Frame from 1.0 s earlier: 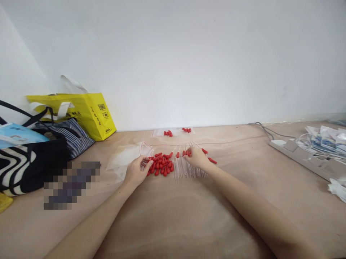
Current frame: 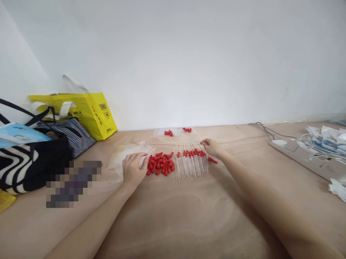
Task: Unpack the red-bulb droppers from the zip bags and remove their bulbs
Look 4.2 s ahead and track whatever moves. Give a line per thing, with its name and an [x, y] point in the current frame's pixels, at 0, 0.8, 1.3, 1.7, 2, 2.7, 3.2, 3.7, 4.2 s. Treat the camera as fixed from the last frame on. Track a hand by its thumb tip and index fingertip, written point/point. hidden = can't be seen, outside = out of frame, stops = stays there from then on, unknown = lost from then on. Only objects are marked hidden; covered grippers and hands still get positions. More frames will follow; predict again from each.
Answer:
clear dropper tube: [201, 140] [191, 168] [193, 173] [193, 174] [193, 174] [199, 169] [189, 159] hidden hidden
red rubber bulb: [204, 145] [181, 168] [185, 173] [185, 176] [185, 175] [174, 172] [162, 163] [151, 156] hidden
left hand: [149, 159]/[149, 157] [179, 169]/[182, 167] [184, 173]/[187, 171] [181, 175]/[185, 177] [179, 176]/[184, 178] [171, 173]/[174, 174] [180, 177]/[171, 170] [151, 157]/[152, 157] [165, 169]/[162, 169]
right hand: [202, 146]/[200, 147] [194, 171]/[191, 167] [194, 173]/[185, 173] [195, 175]/[186, 176] [194, 174]/[187, 176] [201, 169]/[198, 168] [189, 154]/[188, 148] [179, 157]/[179, 157] [176, 156]/[173, 149]

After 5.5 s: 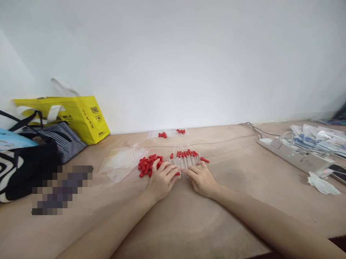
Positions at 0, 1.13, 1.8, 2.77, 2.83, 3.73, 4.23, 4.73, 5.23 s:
clear dropper tube: [184, 172] [191, 157] [181, 163] hidden hidden hidden hidden hidden hidden
red rubber bulb: [177, 173] [162, 169] [144, 163] [142, 162] [142, 161] hidden hidden hidden hidden
clear dropper tube: hidden hidden hidden [193, 147] [195, 144] [190, 162] [182, 169] [184, 171] [183, 173]
red rubber bulb: hidden hidden hidden [198, 148] [198, 144] [180, 165] [175, 170] [178, 172] [177, 174]
left hand: [179, 175]/[181, 170] [163, 168]/[162, 163] [149, 161]/[148, 157] [148, 159]/[146, 159] [147, 158]/[145, 159] [168, 168]/[169, 162] [175, 170]/[179, 167] [176, 172]/[179, 170] [172, 173]/[178, 174]
right hand: [192, 174]/[181, 171] [192, 156]/[189, 155] [180, 160]/[181, 157] [195, 150]/[195, 148] [194, 149]/[196, 148] [187, 161]/[188, 160] [186, 171]/[183, 169] [188, 171]/[182, 172] [186, 171]/[183, 173]

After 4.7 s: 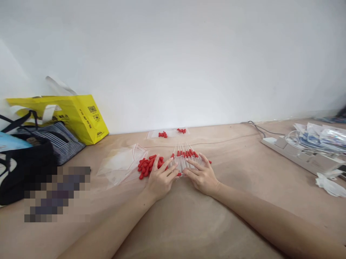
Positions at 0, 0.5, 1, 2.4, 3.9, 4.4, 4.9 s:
clear dropper tube: [186, 173] [185, 175] [193, 162] hidden hidden hidden hidden
red rubber bulb: [179, 174] [178, 176] [168, 169] hidden hidden hidden hidden
clear dropper tube: hidden hidden hidden [196, 148] [185, 166] [186, 173] [187, 176]
red rubber bulb: hidden hidden hidden [199, 151] [175, 170] [179, 174] [179, 176]
left hand: [177, 174]/[181, 172] [173, 175]/[179, 176] [168, 169]/[170, 165] [176, 173]/[175, 169] [176, 171]/[177, 166] [177, 174]/[179, 173] [174, 177]/[180, 177]
right hand: [190, 173]/[183, 174] [188, 173]/[184, 175] [194, 162]/[190, 160] [201, 153]/[199, 154] unknown

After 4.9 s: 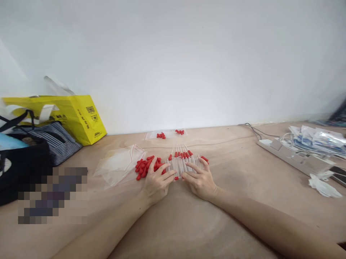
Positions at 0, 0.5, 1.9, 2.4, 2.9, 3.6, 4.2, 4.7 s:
red rubber bulb: [176, 178] [169, 174] [163, 172] hidden hidden hidden hidden hidden
clear dropper tube: [172, 150] [172, 150] [172, 150] [171, 150] [165, 142] [167, 170] [172, 175] [173, 177]
red rubber bulb: [170, 158] [170, 158] [170, 158] hidden hidden [180, 170] [179, 176] [180, 178]
left hand: [172, 178]/[177, 178] [167, 175]/[173, 176] [170, 172]/[168, 171] [173, 154]/[169, 154] [168, 143]/[167, 145] [174, 171]/[172, 171] [172, 176]/[177, 175] [168, 178]/[178, 178]
right hand: [185, 177]/[183, 178] [190, 173]/[186, 173] [195, 153]/[193, 154] [204, 151]/[205, 156] [205, 148]/[203, 153] [180, 172]/[177, 170] [183, 176]/[179, 174] [184, 177]/[179, 176]

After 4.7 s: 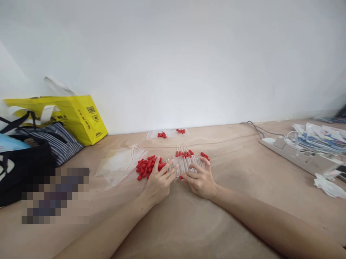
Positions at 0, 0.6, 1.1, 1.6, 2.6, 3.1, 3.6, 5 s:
clear dropper tube: [174, 176] [168, 169] [170, 170] [169, 162] hidden hidden hidden hidden
red rubber bulb: [181, 177] [190, 169] [204, 154] [204, 154] hidden hidden hidden hidden
clear dropper tube: hidden hidden [177, 147] [177, 147] [178, 147] [176, 162] [180, 171] [179, 174]
red rubber bulb: [177, 154] [177, 154] [177, 154] [177, 154] [178, 153] [166, 167] [172, 173] [172, 174]
left hand: [169, 177]/[179, 177] [168, 175]/[173, 176] [170, 171]/[171, 172] [168, 162]/[169, 163] [178, 151]/[174, 150] [165, 168]/[164, 168] [171, 173]/[173, 170] [163, 174]/[171, 173]
right hand: [185, 176]/[180, 176] [191, 170]/[188, 169] [204, 152]/[205, 153] [205, 151]/[205, 155] [207, 148]/[206, 152] [185, 168]/[182, 163] [182, 172]/[177, 173] [184, 172]/[181, 174]

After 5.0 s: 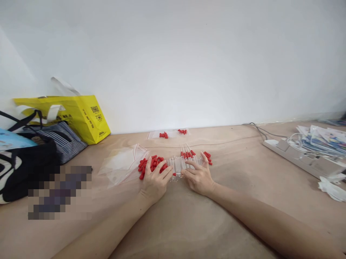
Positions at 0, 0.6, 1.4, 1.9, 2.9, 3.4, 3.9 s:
clear dropper tube: [181, 174] [198, 159] hidden hidden hidden hidden hidden
red rubber bulb: [174, 174] [138, 154] hidden hidden hidden hidden hidden
clear dropper tube: hidden [190, 147] [190, 147] [188, 153] [183, 174] [185, 177] [184, 178]
red rubber bulb: hidden [193, 152] [193, 152] [189, 158] [175, 175] [178, 179] [176, 180]
left hand: [164, 173]/[173, 173] [139, 156]/[136, 154] [146, 160]/[145, 161] [171, 181]/[170, 184] [174, 175]/[177, 173] [175, 177]/[179, 178] [171, 179]/[176, 180]
right hand: [186, 172]/[183, 174] [197, 153]/[195, 154] [197, 150]/[197, 151] unknown

